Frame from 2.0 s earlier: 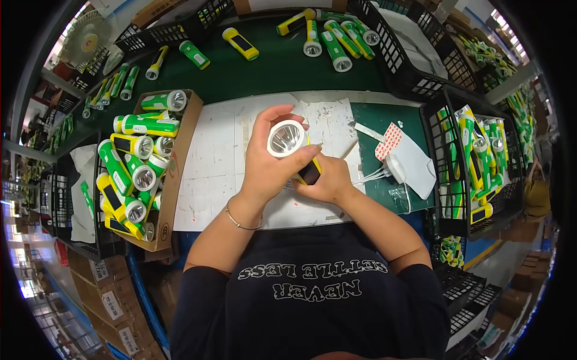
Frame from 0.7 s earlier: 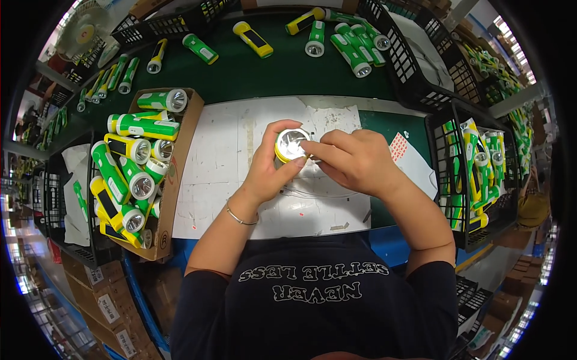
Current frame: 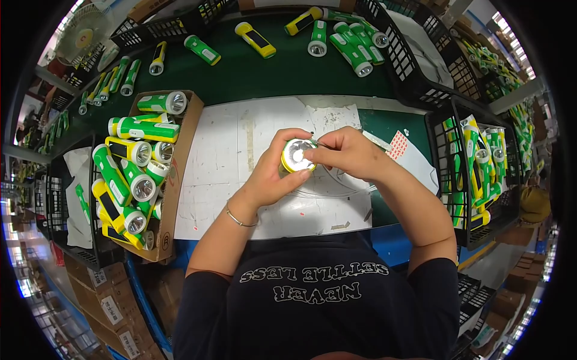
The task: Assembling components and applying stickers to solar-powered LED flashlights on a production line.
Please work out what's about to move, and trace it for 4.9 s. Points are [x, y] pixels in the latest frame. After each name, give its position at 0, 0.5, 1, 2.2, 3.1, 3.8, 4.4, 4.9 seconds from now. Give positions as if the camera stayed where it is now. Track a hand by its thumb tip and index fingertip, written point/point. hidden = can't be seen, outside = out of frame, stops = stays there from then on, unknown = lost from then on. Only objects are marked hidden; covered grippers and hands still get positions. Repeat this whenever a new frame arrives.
green and yellow solar flashlight: [298, 157] [294, 151] [290, 150] [294, 159] [293, 157] [293, 157] [288, 170] [286, 193]
white flashlight lens ring: [335, 138] [337, 131] [294, 132] [318, 131] [314, 128] [312, 126] [264, 137] [267, 148]
left hand: [309, 176]/[307, 137] [295, 165]/[300, 129] [296, 163]/[298, 125] [318, 154]/[314, 133] [317, 152]/[310, 130] [316, 153]/[311, 127] [259, 143]/[268, 120] [238, 151]/[278, 116]
right hand: [307, 157]/[322, 169] [340, 149]/[342, 142] [317, 166]/[309, 148] [317, 147]/[318, 110] [314, 155]/[326, 114] [303, 143]/[329, 113] [296, 208]/[300, 176] [285, 238]/[282, 216]

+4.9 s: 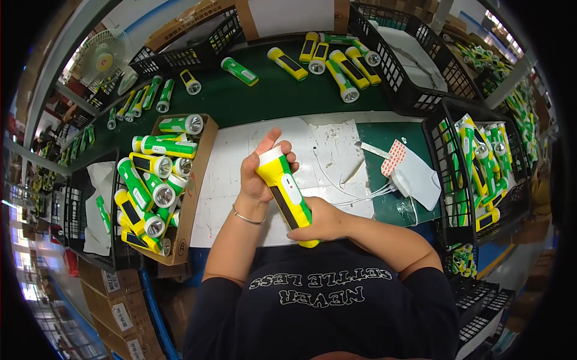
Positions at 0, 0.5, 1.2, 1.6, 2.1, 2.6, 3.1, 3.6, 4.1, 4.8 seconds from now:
green and yellow solar flashlight: [288, 196] [305, 176] [307, 171] [308, 177] [314, 177] [486, 147] [477, 151] stops
white flashlight lens ring: [270, 157] [292, 132] [302, 131] [307, 137] [312, 138] [485, 120] hidden hidden hidden hidden
green and yellow solar flashlight: [343, 81] [343, 81] [343, 81] [343, 81] [343, 81] [343, 81] [351, 82] [325, 167] [299, 178] [306, 181]
white multi-head charging cable: [356, 198] [356, 198] [356, 198] [356, 198] [356, 198] [356, 198] [356, 198] [356, 198] [337, 174] [377, 189]
left hand: [245, 160]/[278, 131] [287, 162]/[312, 153] [294, 153]/[307, 152] [302, 159]/[316, 166] [304, 159]/[321, 168] [295, 151]/[315, 147] [302, 150]/[308, 142] [324, 146]/[352, 157] [294, 157]/[309, 160] [301, 159]/[314, 162]
right hand: [290, 239]/[288, 220] [303, 191]/[295, 196] [311, 208]/[317, 192] [310, 208]/[309, 198] [311, 206]/[312, 197] [479, 156]/[488, 159] [351, 105]/[367, 89] [354, 151]/[334, 130] [331, 180]/[330, 173] [320, 201]/[326, 199]

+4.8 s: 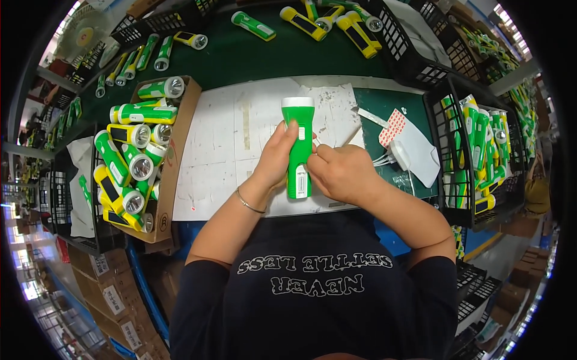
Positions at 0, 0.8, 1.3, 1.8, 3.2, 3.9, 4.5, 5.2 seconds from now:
green and yellow solar flashlight: [298, 147] [293, 144] [301, 142] [299, 149] [291, 130] [302, 125] [484, 126] [484, 126]
green and yellow solar flashlight: [356, 36] [356, 36] [356, 36] [356, 36] [356, 36] [356, 36] [356, 36] [311, 123]
white multi-head charging cable: [379, 161] [376, 160] [337, 171] [337, 171] [324, 161] [340, 157] [361, 153] [361, 153]
left hand: [293, 122]/[307, 126] [274, 118]/[299, 122] [310, 159]/[299, 133] [282, 179]/[281, 153] [298, 149]/[280, 116] [289, 129]/[295, 101] [296, 124]/[294, 97] [302, 98]/[320, 101]
right hand: [313, 170]/[320, 168] [301, 181]/[324, 175] [318, 152]/[317, 116] [321, 164]/[312, 123] [314, 139]/[317, 148] [325, 166]/[342, 145] [421, 69]/[432, 69] [322, 141]/[327, 146]

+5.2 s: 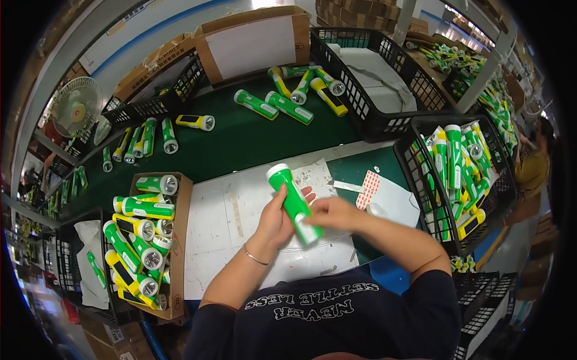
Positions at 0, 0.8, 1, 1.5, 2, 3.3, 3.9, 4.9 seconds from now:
green and yellow solar flashlight: [294, 203] [289, 229] [291, 230] [282, 230] [287, 232] [276, 221] [278, 218] [441, 137]
white multi-head charging cable: [334, 236] [336, 236] [359, 231] [335, 238] [335, 238] [315, 243] [314, 244] [329, 241]
left hand: [281, 186]/[298, 184] [285, 210]/[295, 209] [292, 214]/[295, 207] [273, 212]/[281, 204] [292, 244]/[279, 214] [286, 236]/[270, 212] [281, 235]/[265, 210] [262, 218]/[264, 200]
right hand: [305, 222]/[311, 222] [316, 239]/[313, 232] [309, 246]/[313, 243] [291, 267]/[310, 262] [303, 231]/[297, 200] [295, 216]/[296, 216] [294, 219]/[298, 225] [436, 162]/[448, 167]

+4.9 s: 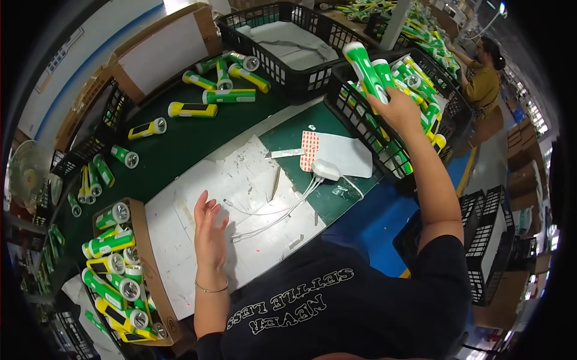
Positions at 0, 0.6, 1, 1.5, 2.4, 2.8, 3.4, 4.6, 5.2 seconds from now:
green and yellow solar flashlight: [367, 75] [403, 80] [414, 92] hidden hidden hidden hidden hidden hidden
green and yellow solar flashlight: [229, 95] [229, 95] [229, 95] [229, 95] [236, 205] [241, 207] [230, 210] [242, 218] [236, 225]
white multi-head charging cable: [284, 212] [284, 212] [284, 212] [284, 212] [306, 191] [308, 188] [273, 218] stops
left hand: [206, 212]/[205, 194] [206, 215]/[202, 200] [208, 212]/[205, 199] [225, 203]/[221, 190] [215, 192]/[230, 193] [225, 197]/[234, 195] [197, 205]/[216, 198] [233, 252]/[220, 236] [223, 267]/[213, 248]
right hand: [368, 99]/[385, 100] [403, 98]/[417, 96] [426, 105]/[432, 102] [263, 91]/[266, 78] [259, 215]/[262, 219] [262, 216]/[265, 213] [258, 262]/[267, 250] [258, 218]/[234, 190] [247, 221]/[224, 194]

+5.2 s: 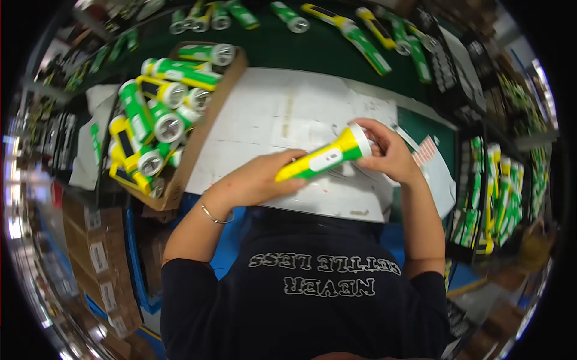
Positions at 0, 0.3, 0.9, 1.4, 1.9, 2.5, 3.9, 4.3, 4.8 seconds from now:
green and yellow solar flashlight: [325, 156] [121, 174] [79, 252] hidden hidden hidden hidden hidden hidden
green and yellow solar flashlight: [365, 47] [365, 47] [365, 47] [365, 47] [360, 82] [347, 151] [337, 142] [338, 161] [344, 157]
white multi-head charging cable: [352, 176] [352, 176] [352, 176] [352, 176] [352, 176] [374, 177] [376, 182] stops
left hand: [304, 182]/[304, 157] [113, 211]/[138, 165] [93, 232]/[93, 239] [65, 221]/[54, 220] [320, 104]/[321, 98] [349, 129]/[358, 133] [335, 115]/[346, 120] [351, 150]/[348, 143] [303, 173]/[309, 153]
right hand: [358, 165]/[354, 125] [376, 123]/[368, 97] [379, 100]/[372, 85] [379, 62]/[395, 55] [355, 94]/[368, 90] [382, 175]/[380, 171] [334, 187]/[356, 188] [375, 143]/[383, 148] [376, 176]/[375, 134]

